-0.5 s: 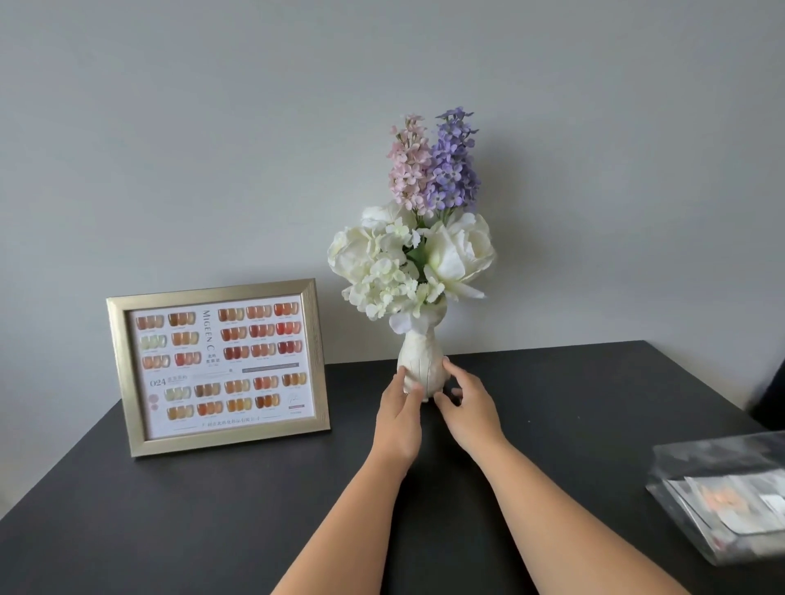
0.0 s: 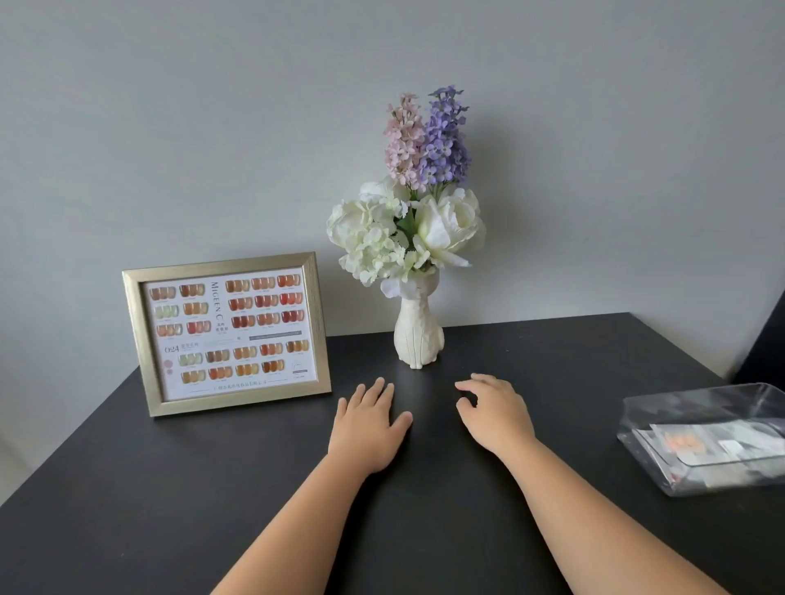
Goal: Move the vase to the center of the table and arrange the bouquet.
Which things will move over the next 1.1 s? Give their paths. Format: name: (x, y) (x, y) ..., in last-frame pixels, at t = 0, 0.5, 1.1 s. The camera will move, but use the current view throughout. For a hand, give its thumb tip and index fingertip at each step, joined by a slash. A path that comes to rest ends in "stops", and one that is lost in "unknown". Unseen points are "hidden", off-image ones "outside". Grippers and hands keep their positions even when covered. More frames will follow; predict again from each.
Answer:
left hand: (405, 408)/(388, 378) (392, 341)/(395, 342) (402, 349)/(408, 335)
right hand: (464, 395)/(456, 380) (447, 372)/(450, 335) (445, 368)/(445, 332)

